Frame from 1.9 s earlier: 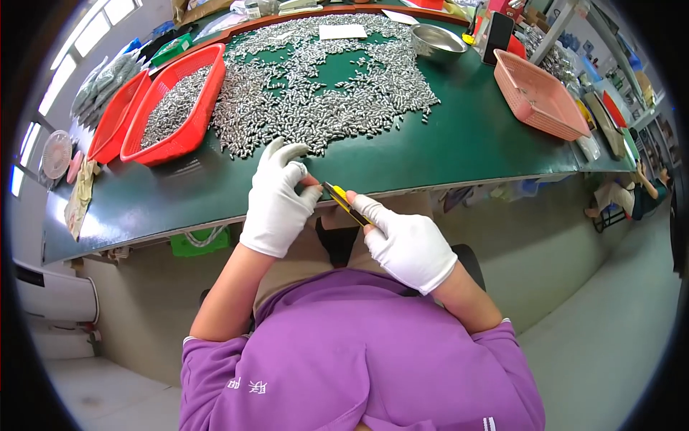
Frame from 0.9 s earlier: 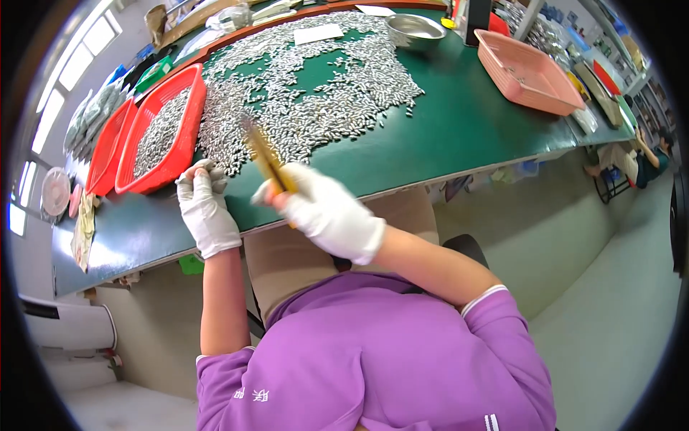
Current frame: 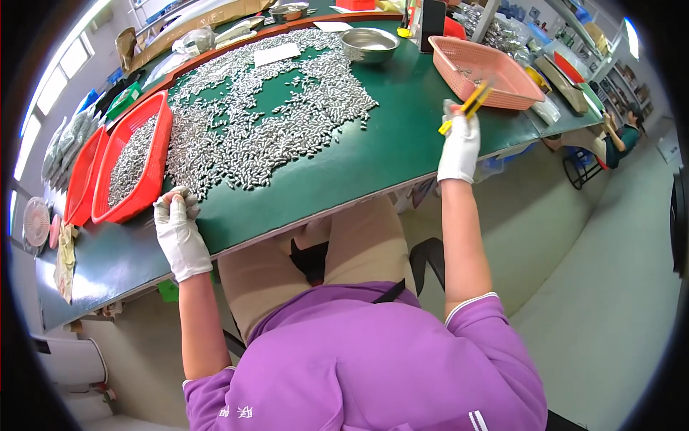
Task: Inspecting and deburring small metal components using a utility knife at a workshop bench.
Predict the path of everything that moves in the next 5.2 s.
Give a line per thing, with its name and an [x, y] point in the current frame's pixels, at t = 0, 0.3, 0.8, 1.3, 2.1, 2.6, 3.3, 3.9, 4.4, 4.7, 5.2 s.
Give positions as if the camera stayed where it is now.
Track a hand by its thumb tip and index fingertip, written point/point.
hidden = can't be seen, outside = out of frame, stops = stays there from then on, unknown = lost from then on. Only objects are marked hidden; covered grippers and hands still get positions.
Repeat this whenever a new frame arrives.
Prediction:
yellow utility knife: [465, 109] [412, 101] [425, 64] [428, 75] [446, 107] [422, 118] stops
small silver metal component: hidden hidden hidden hidden hidden hidden hidden [287, 168] [260, 186] stops
left hand: [175, 195]/[179, 190] [176, 194]/[180, 189] [177, 192]/[181, 188] [179, 192]/[183, 189] [218, 180]/[219, 174] [234, 184]/[238, 170] [246, 186]/[243, 163] [238, 195]/[243, 192] [262, 188]/[262, 188] [253, 186]/[261, 190] [251, 184]/[257, 189]
right hand: [459, 105]/[452, 101] [408, 105]/[400, 104] [420, 64]/[405, 64] [418, 79]/[418, 84] [449, 121]/[450, 99] [315, 155]/[310, 151] [301, 163]/[303, 159] [290, 171]/[288, 163] [266, 187]/[252, 177] [271, 185]/[260, 175] [270, 183]/[262, 174]

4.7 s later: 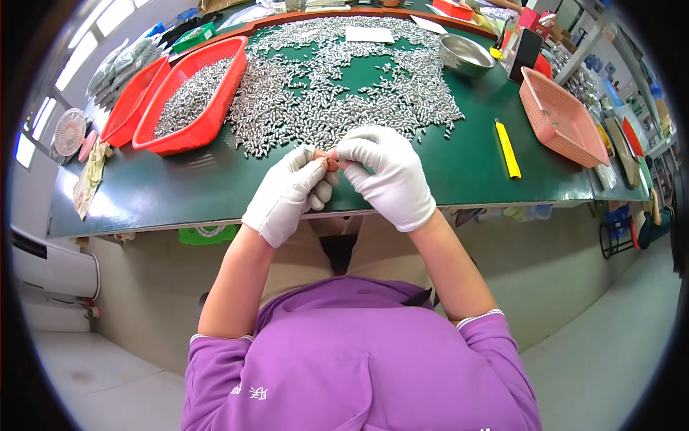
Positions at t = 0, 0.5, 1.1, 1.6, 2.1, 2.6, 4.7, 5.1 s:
yellow utility knife: [507, 149] [507, 149] [506, 144] [521, 139] [345, 202] [336, 206] stops
small silver metal component: [328, 159] [331, 157] [322, 167] [315, 174] [313, 187] stops
left hand: [325, 159]/[331, 166] [323, 156]/[327, 163] [311, 182]/[305, 183] [311, 179]/[311, 172] [304, 188]/[301, 183] [305, 189]/[298, 187] stops
right hand: [345, 163]/[338, 150] [344, 161]/[340, 149] [496, 143]/[513, 136] [525, 144]/[515, 136] [361, 226]/[348, 187] [348, 225]/[340, 191] [346, 229]/[334, 190] [348, 223]/[335, 186]

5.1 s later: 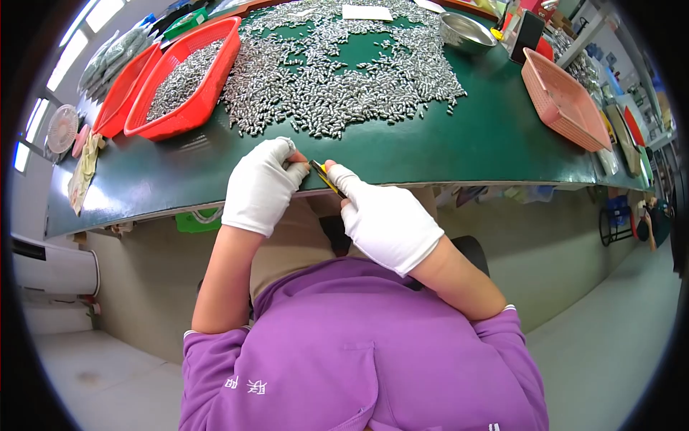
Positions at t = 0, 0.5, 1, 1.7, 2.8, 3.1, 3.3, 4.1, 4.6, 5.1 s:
yellow utility knife: [333, 184] [334, 185] [334, 185] [502, 120] [507, 124] [501, 121] [503, 116] [340, 189] [327, 192] [325, 185]
small silver metal component: [310, 163] [309, 165] [307, 164] [296, 144] [324, 165] [299, 173] [299, 172] [299, 175] [299, 174] [298, 169]
left hand: [299, 169]/[292, 165] [302, 169]/[293, 166] [300, 168]/[292, 165] [292, 147]/[297, 144] [316, 163]/[314, 162] [290, 169]/[286, 166] [290, 173]/[285, 169] [289, 175]/[285, 173] [288, 175]/[284, 172] [286, 170]/[282, 170]
right hand: [348, 201]/[334, 163] [348, 200]/[332, 166] [347, 195]/[330, 165] [498, 120]/[504, 101] [418, 132]/[426, 115] [495, 130]/[513, 119] [507, 128]/[513, 126] [353, 217]/[340, 170] [344, 219]/[324, 177] [341, 208]/[320, 176]

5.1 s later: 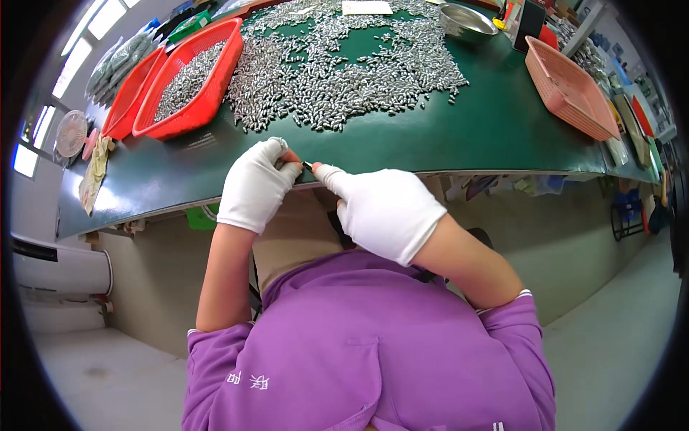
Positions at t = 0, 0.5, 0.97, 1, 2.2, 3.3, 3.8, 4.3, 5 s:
yellow utility knife: [326, 178] [515, 103] [509, 103] [509, 103] [509, 103] [509, 103] [509, 107] [415, 187] [386, 185]
small silver metal component: [303, 164] [277, 131] [288, 114] [288, 117] hidden hidden hidden hidden hidden
small silver metal component: hidden hidden hidden hidden [341, 148] [340, 149] [349, 156] [354, 164] [355, 162]
left hand: [291, 166]/[287, 165] [277, 132]/[277, 132] [278, 117]/[282, 110] [279, 116]/[285, 108] [339, 154]/[337, 151] [337, 153]/[334, 149] [342, 159]/[334, 158] [344, 170]/[345, 159] [345, 168]/[343, 162]
right hand: [345, 200]/[323, 170] [511, 117]/[512, 91] [353, 136]/[349, 128] [350, 136]/[347, 128] [346, 149]/[351, 137] [362, 134]/[364, 110] [514, 122]/[524, 120] [417, 212]/[421, 166] [410, 223]/[393, 173]

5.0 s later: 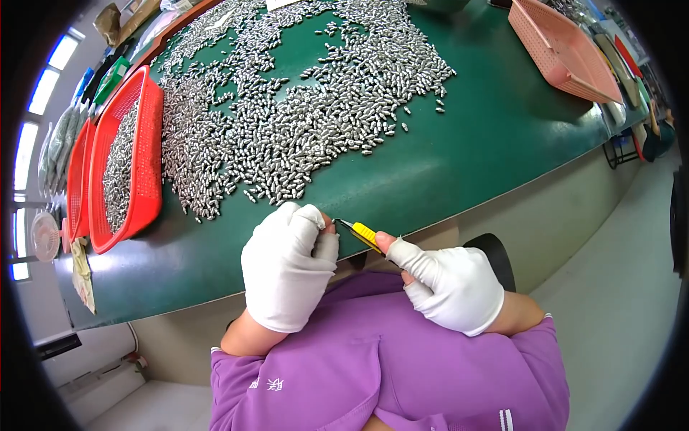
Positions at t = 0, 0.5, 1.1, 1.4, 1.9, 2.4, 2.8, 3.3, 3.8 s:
yellow utility knife: [377, 242] [375, 241] [374, 242] [376, 240] [383, 233] [377, 236] [371, 242] [372, 240] [496, 92]
small silver metal component: [334, 222] [332, 224] [332, 223] [331, 223] [327, 223] [326, 223] [326, 223] [326, 222] [281, 210]
left hand: [324, 229]/[319, 230] [319, 231]/[317, 232] [318, 230]/[313, 233] [315, 229]/[316, 226] [311, 227]/[314, 221] [316, 229]/[316, 223] [317, 230]/[312, 227] [317, 228]/[312, 225] [278, 211]/[275, 209]
right hand: [412, 273]/[383, 231] [419, 269]/[379, 233] [416, 274]/[377, 233] [412, 270]/[382, 228] [418, 262]/[387, 220] [413, 267]/[381, 225] [410, 271]/[375, 232] [408, 271]/[373, 230] [501, 116]/[498, 92]

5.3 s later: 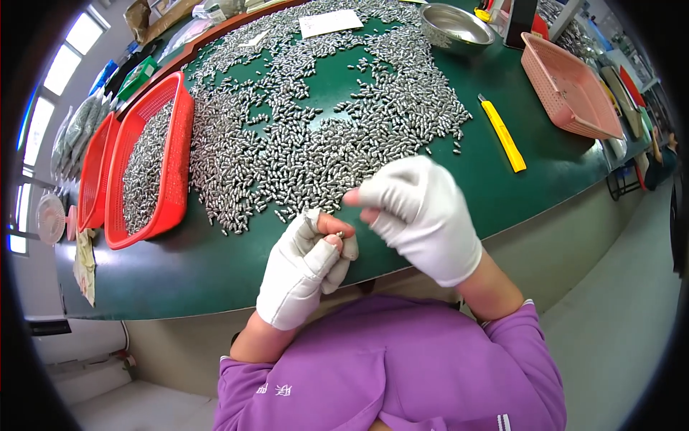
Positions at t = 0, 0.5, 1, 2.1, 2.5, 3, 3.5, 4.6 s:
small silver metal component: [340, 234] [326, 229] hidden hidden hidden hidden hidden hidden
small silver metal component: hidden hidden hidden hidden [380, 192] [346, 236] [343, 234] [351, 239]
left hand: [337, 235]/[342, 231] [321, 226]/[332, 231] [329, 234]/[335, 222] [328, 231]/[337, 230] [330, 237]/[337, 220] [343, 235]/[345, 226] [339, 233]/[338, 233] [348, 244]/[343, 245]
right hand: [362, 215]/[358, 200] [391, 183]/[397, 179] [376, 203]/[384, 196] [393, 186]/[394, 179] [389, 193]/[391, 188] [351, 235]/[353, 225] [350, 239]/[351, 224] [497, 148]/[511, 127]

